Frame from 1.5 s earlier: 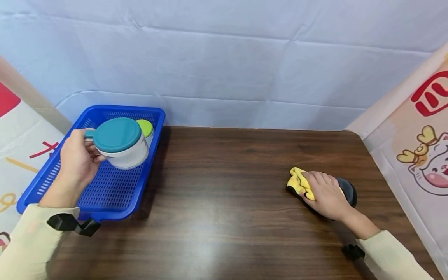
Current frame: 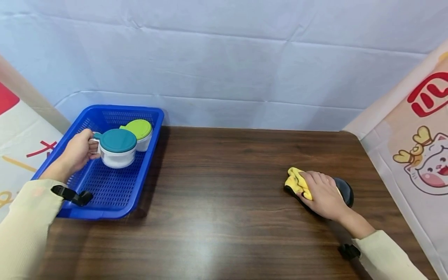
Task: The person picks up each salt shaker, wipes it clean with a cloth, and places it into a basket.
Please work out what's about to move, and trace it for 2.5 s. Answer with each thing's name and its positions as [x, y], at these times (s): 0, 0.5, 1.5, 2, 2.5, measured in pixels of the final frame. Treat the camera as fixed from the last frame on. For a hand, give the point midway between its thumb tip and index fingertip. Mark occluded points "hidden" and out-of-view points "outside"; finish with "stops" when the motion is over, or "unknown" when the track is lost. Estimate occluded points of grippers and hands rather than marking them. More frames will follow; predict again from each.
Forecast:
salt shaker with teal lid: [118, 148] [124, 153] [128, 156] stops

